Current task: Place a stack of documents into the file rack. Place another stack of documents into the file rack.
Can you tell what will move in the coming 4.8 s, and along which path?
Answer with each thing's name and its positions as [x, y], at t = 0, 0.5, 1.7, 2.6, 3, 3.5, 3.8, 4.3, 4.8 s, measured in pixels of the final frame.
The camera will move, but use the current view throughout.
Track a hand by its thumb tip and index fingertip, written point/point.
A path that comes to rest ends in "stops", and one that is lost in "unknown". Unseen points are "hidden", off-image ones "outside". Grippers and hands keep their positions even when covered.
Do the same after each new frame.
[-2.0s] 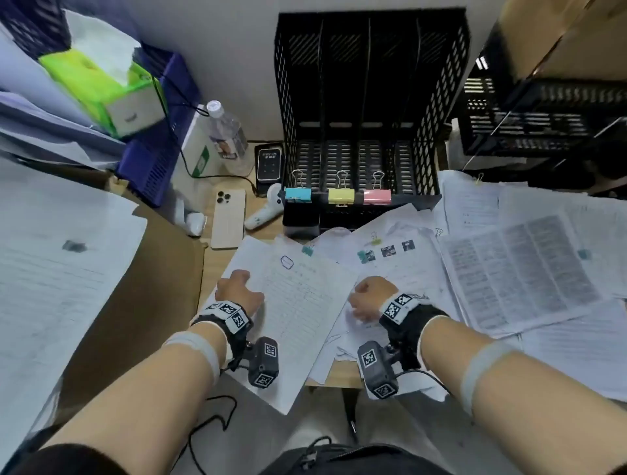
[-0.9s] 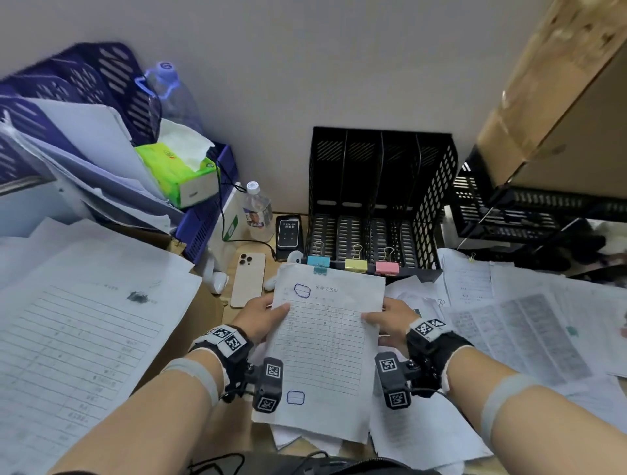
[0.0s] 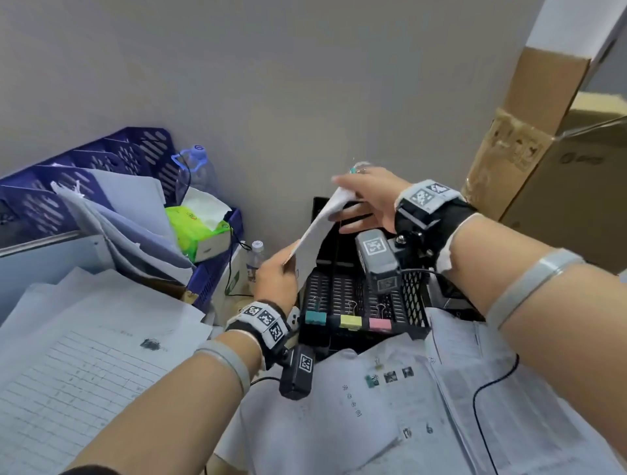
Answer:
teal-clipped table form stack: [317, 233] [339, 209] [334, 265] [334, 265] [334, 265] [334, 265] [334, 265] [319, 247] [320, 234]
teal-clipped contract with title page: [318, 416] [318, 416] [318, 416] [364, 373] [342, 388] [404, 260] [390, 262] [370, 239] [341, 227]
left hand: [291, 258]/[303, 243] [318, 271]/[314, 252] [306, 388]/[302, 367] [321, 361]/[320, 357] [306, 364]/[304, 362] [359, 297]/[377, 284] [356, 293]/[360, 279] [319, 296]/[313, 266] [318, 277]/[317, 241]
right hand: [332, 178]/[338, 184] [359, 202]/[340, 180] [382, 415]/[393, 410] [387, 350]/[388, 347] [377, 346]/[374, 343] [333, 281]/[345, 278] [391, 273]/[392, 279] [378, 260]/[373, 266] [332, 247]/[333, 247]

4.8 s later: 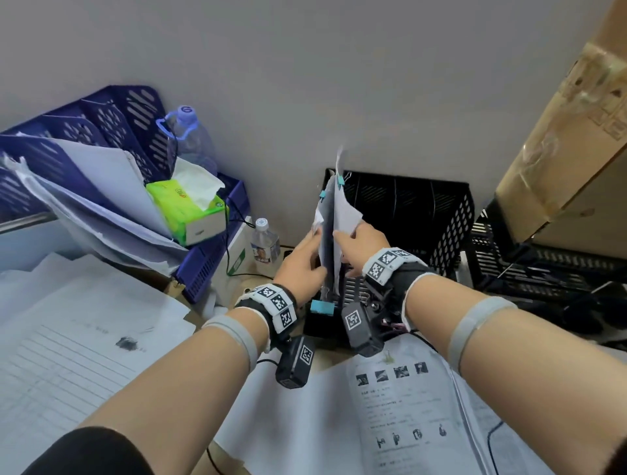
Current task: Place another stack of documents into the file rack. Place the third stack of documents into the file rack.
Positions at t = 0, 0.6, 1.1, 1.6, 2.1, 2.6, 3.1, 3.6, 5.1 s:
teal-clipped table form stack: [322, 220] [323, 232] hidden hidden hidden hidden hidden hidden [328, 236]
teal-clipped contract with title page: [343, 217] [338, 242] [342, 247] stops
yellow-clipped stack with pictures: [407, 423] [407, 423] [407, 423] [410, 451] [388, 435] [384, 400] [425, 235] [438, 232] [369, 224]
left hand: [322, 268]/[323, 225] [321, 279]/[327, 255] [360, 383]/[350, 383] [362, 385]/[360, 383] [353, 370]/[346, 368] [346, 361]/[349, 357] [390, 253]/[393, 261] [367, 293]/[373, 285] [352, 292]/[351, 270]
right hand: [339, 234]/[341, 234] [347, 253]/[343, 263] [438, 391]/[439, 391] [437, 417]/[445, 413] [417, 397]/[413, 399] [421, 347]/[420, 341] [373, 311]/[414, 245] [433, 276]/[428, 259] [365, 265]/[371, 266]

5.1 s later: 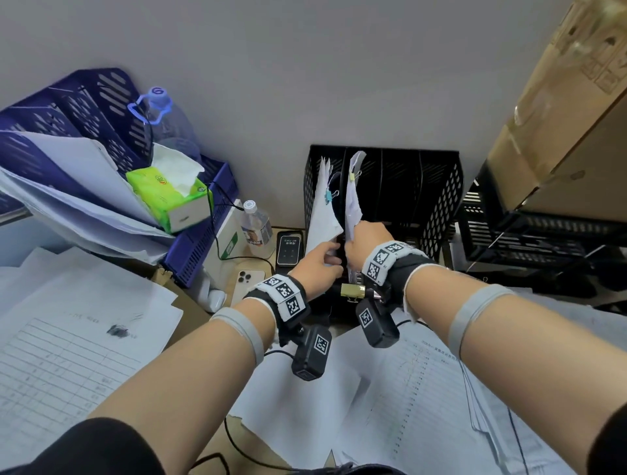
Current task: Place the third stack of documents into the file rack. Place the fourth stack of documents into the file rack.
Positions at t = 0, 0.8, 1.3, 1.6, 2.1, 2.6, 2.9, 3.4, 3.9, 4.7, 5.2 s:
yellow-clipped stack with pictures: [354, 201] [349, 232] [349, 232] [349, 232] [349, 232] [349, 232] [349, 232] [349, 232] [342, 207] [359, 180] [364, 197]
yellow-clipped table list stack: [411, 402] [411, 402] [399, 406] [365, 395] [354, 389] [384, 270] [432, 201] [412, 212] [378, 184] [382, 190] [373, 197]
left hand: [340, 269]/[339, 248] [394, 372]/[378, 346] [374, 385]/[379, 375] [323, 388]/[336, 373] [320, 372]/[322, 358] [364, 274]/[360, 269] [420, 270]/[422, 236] [370, 276]/[363, 245] [348, 260]/[343, 225] [360, 235]/[357, 201] [361, 247]/[358, 215]
right hand: [352, 242]/[357, 243] [470, 428]/[482, 432] [442, 427]/[457, 436] [415, 389]/[410, 385] [401, 372]/[394, 364] [354, 327]/[402, 271] [410, 276]/[427, 212] [429, 245]/[419, 215] [382, 219]/[381, 201] [367, 228]/[368, 238] [380, 221]/[381, 234]

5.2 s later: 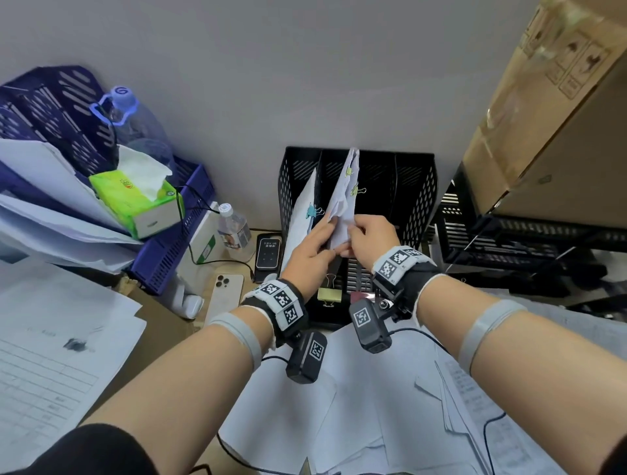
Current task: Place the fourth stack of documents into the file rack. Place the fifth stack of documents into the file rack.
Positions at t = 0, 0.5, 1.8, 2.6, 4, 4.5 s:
teal-clipped contract with title page: [303, 217] [303, 217] [303, 217] [303, 217] [303, 217] [288, 210]
yellow-clipped stack with pictures: [339, 201] [334, 218] stops
yellow-clipped table list stack: [348, 201] [346, 215] stops
teal-clipped densely printed stack: [485, 411] [485, 411] [493, 395] [338, 373] [372, 211] [361, 198]
left hand: [334, 252]/[333, 220] [362, 282]/[368, 289] [490, 367]/[482, 362] [315, 352]/[317, 343] [293, 269]/[311, 256] [288, 268]/[282, 239]
right hand: [353, 225]/[355, 239] [381, 287]/[381, 294] [581, 424]/[583, 425] [404, 386]/[400, 386] [358, 260]/[373, 199] [347, 240]/[344, 207]

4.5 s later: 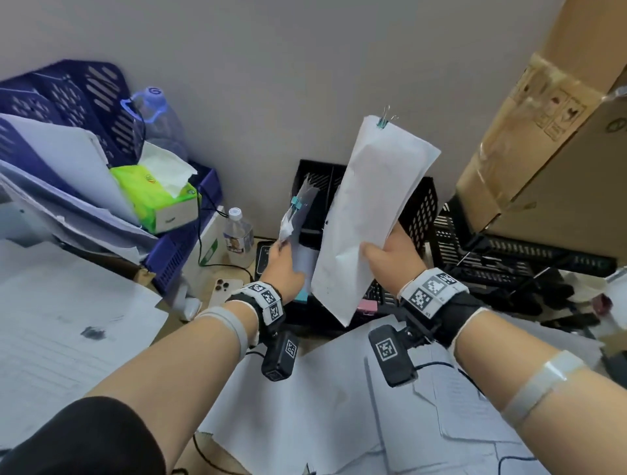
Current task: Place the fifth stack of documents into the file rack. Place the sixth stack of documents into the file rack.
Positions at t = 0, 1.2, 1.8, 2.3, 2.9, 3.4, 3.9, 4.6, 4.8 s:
teal-clipped table form stack: [290, 220] hidden [284, 207] [286, 206] [292, 217] [291, 217] [308, 214] [306, 232] [306, 232]
teal-clipped contract with title page: [301, 217] [285, 276] [299, 218] [298, 214] [298, 212] [299, 218] [313, 211] [313, 237] [313, 237]
teal-clipped densely printed stack: [370, 211] [310, 208] [388, 194] [319, 220] [314, 195] [318, 211] [323, 215] [324, 243] [324, 243]
left hand: [300, 271]/[293, 244] [286, 262]/[295, 242] [286, 250]/[285, 222] [289, 255]/[296, 224] [293, 258]/[307, 239] [289, 260]/[300, 231] [300, 258]/[310, 229] [398, 318]/[406, 325] [429, 343]/[432, 351]
right hand: [368, 245]/[364, 216] [333, 243]/[319, 241] [411, 223]/[396, 193] [323, 222]/[321, 228] [305, 208]/[312, 218] [310, 232]/[315, 253] [331, 222]/[331, 241] [403, 341]/[403, 349] [466, 387]/[462, 391]

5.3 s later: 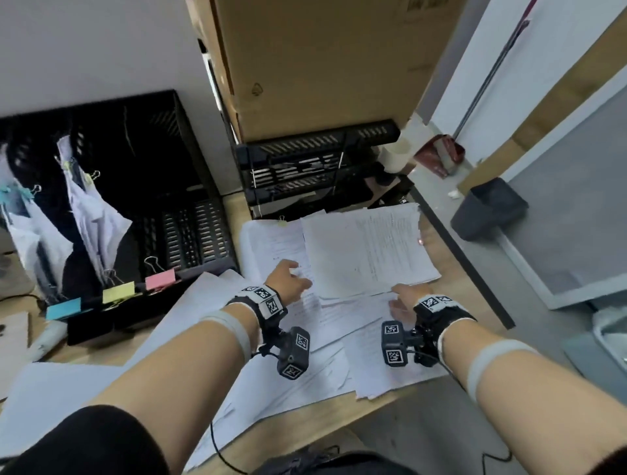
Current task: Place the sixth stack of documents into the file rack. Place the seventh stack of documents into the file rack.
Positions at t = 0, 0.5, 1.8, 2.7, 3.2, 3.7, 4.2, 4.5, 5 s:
pink-clipped text document stack: [367, 252] [371, 253] [173, 325] [150, 205] [127, 140] [133, 196] [162, 202] stops
yellow-clipped handwritten notes stack: [272, 250] [272, 250] [272, 250] [272, 250] [272, 250] [272, 250] [272, 250] [272, 250] [305, 285]
left hand: [310, 284]/[298, 268] [330, 286]/[331, 279] [113, 328]/[121, 325] [110, 282]/[131, 249] [98, 257]/[72, 212] [107, 255]/[106, 238] [229, 280]/[232, 287] [273, 296]/[258, 280] [269, 303]/[277, 293]
right hand: [390, 290]/[398, 290] [401, 277]/[399, 274] [208, 295]/[229, 276] [139, 227]/[117, 227] [100, 189]/[119, 186] [129, 229]/[140, 242] [266, 284]/[268, 288] [337, 298]/[354, 273] [349, 294]/[360, 277]

